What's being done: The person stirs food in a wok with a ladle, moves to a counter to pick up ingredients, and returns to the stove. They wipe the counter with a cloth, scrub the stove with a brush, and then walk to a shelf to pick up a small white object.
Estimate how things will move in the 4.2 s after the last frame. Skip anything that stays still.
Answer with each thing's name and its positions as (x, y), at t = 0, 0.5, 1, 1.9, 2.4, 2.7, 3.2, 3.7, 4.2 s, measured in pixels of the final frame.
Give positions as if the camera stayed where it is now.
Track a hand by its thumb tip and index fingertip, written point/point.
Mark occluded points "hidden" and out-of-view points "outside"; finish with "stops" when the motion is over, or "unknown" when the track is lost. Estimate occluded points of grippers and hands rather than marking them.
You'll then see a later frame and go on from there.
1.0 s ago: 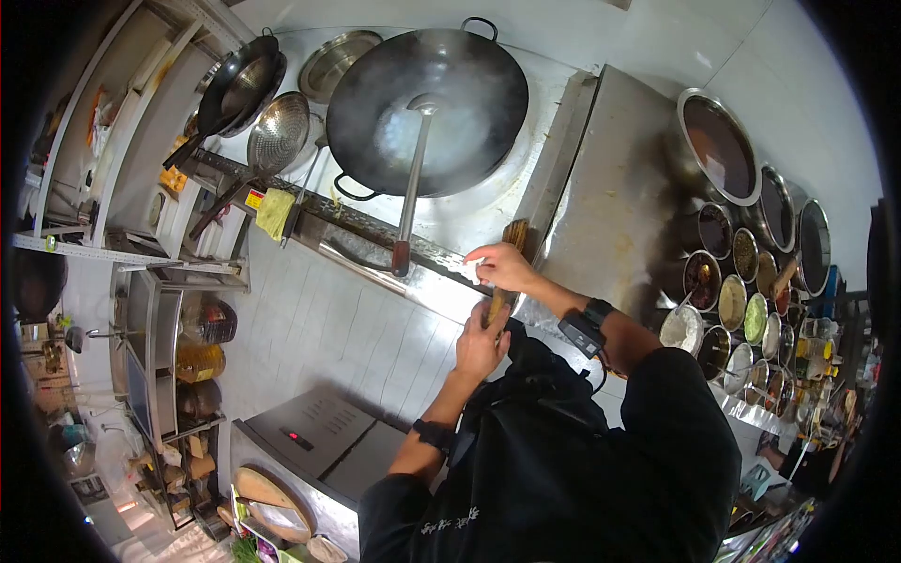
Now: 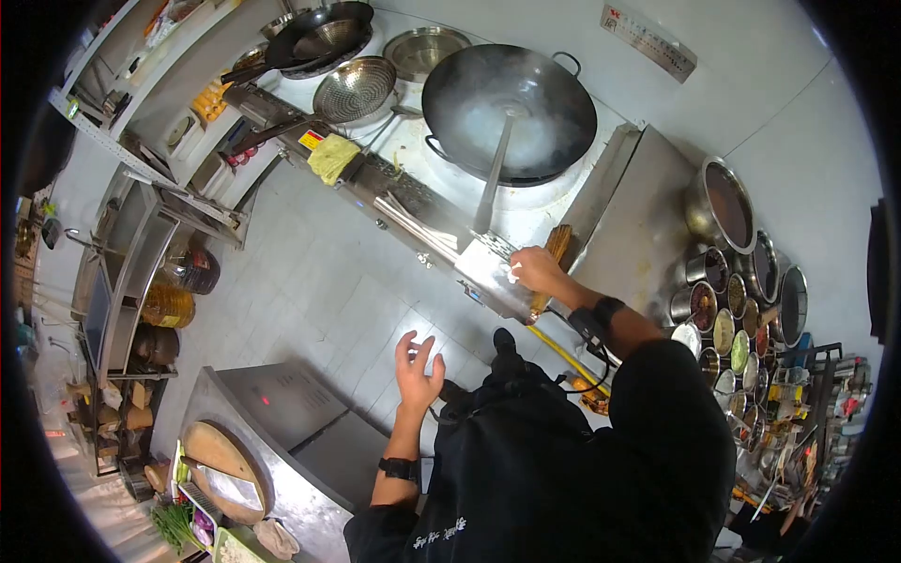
small crumpled white tissue: (514, 272) (399, 297) (252, 271) (192, 216) (188, 200) (216, 124) (237, 88) hidden hidden
left hand: (439, 358)/(432, 340) (362, 354)/(354, 339) (243, 292)/(238, 283) (169, 287)/(168, 283) (168, 295)/(166, 291) (163, 271)/(163, 269) (158, 227)/(159, 224) (155, 270)/(154, 269) (151, 359)/(152, 362)
right hand: (513, 272)/(515, 269) (404, 300)/(397, 292) (253, 267)/(248, 268) (189, 214)/(192, 216) (187, 198)/(190, 199) (216, 124)/(218, 125) (239, 87)/(241, 85) (246, 100)/(252, 94) (185, 245)/(185, 245)

